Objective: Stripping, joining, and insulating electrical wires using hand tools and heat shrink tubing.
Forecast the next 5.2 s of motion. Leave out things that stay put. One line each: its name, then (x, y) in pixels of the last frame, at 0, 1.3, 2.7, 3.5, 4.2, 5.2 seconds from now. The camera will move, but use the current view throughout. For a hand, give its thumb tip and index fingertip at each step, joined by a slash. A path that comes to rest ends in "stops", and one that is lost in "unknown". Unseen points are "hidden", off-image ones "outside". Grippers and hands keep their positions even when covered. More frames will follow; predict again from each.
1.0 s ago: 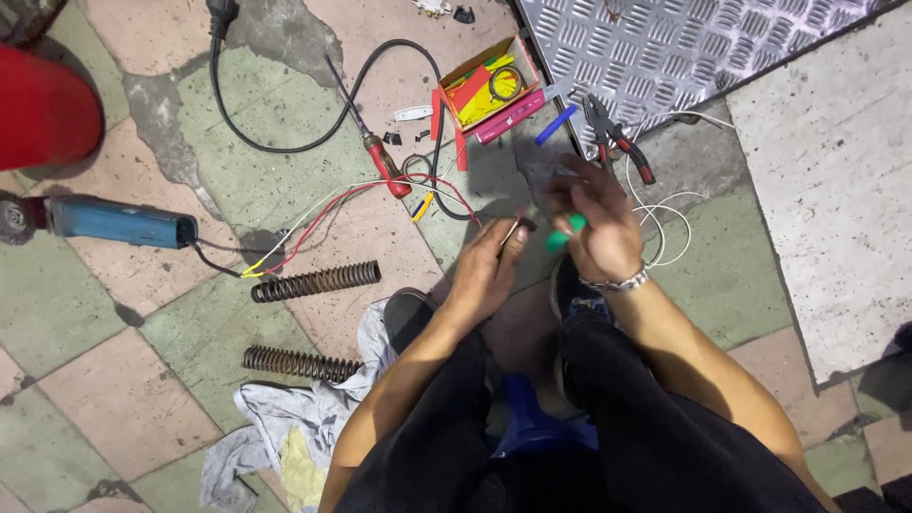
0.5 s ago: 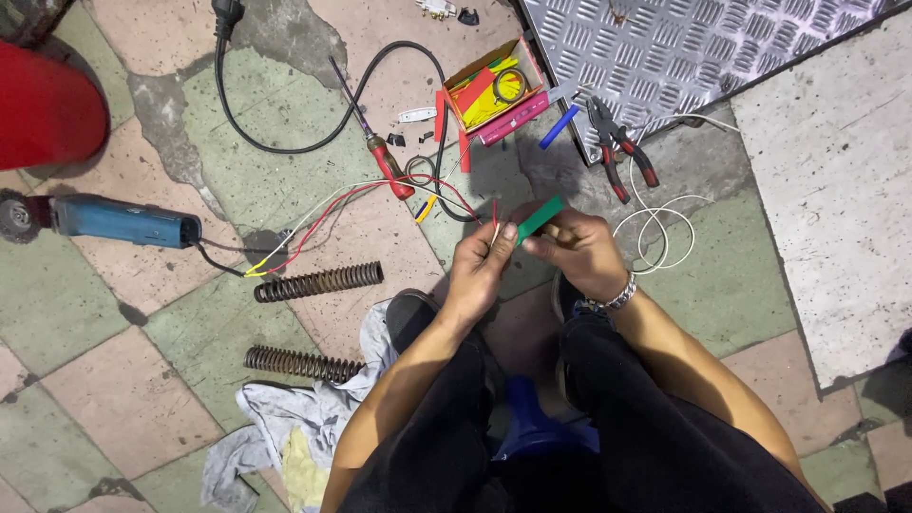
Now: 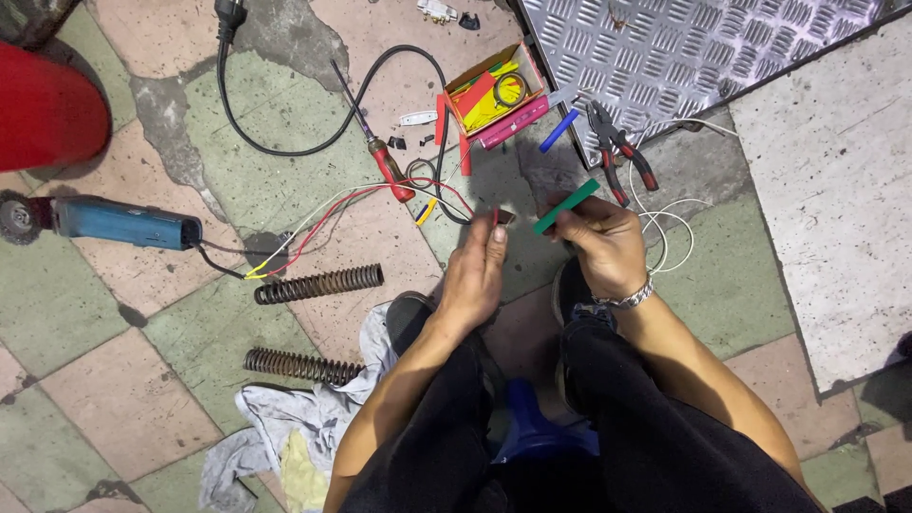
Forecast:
green heat shrink tube: (566, 207) (559, 208) (527, 236) (408, 251) (292, 283) (288, 327)
red and white wire pair: (409, 185) (411, 187) (439, 208) (519, 237) (336, 278) (396, 315)
left hand: (497, 228)/(505, 220) (522, 247)/(526, 226) (510, 250)/(515, 222) (393, 261)/(398, 237) (301, 287)/(302, 272) (291, 322)/(302, 321)
right hand: (558, 215)/(559, 214) (562, 205)/(552, 213) (503, 254)/(508, 244) (879, 201)/(872, 186) (351, 298)/(335, 262) (329, 339)/(336, 339)

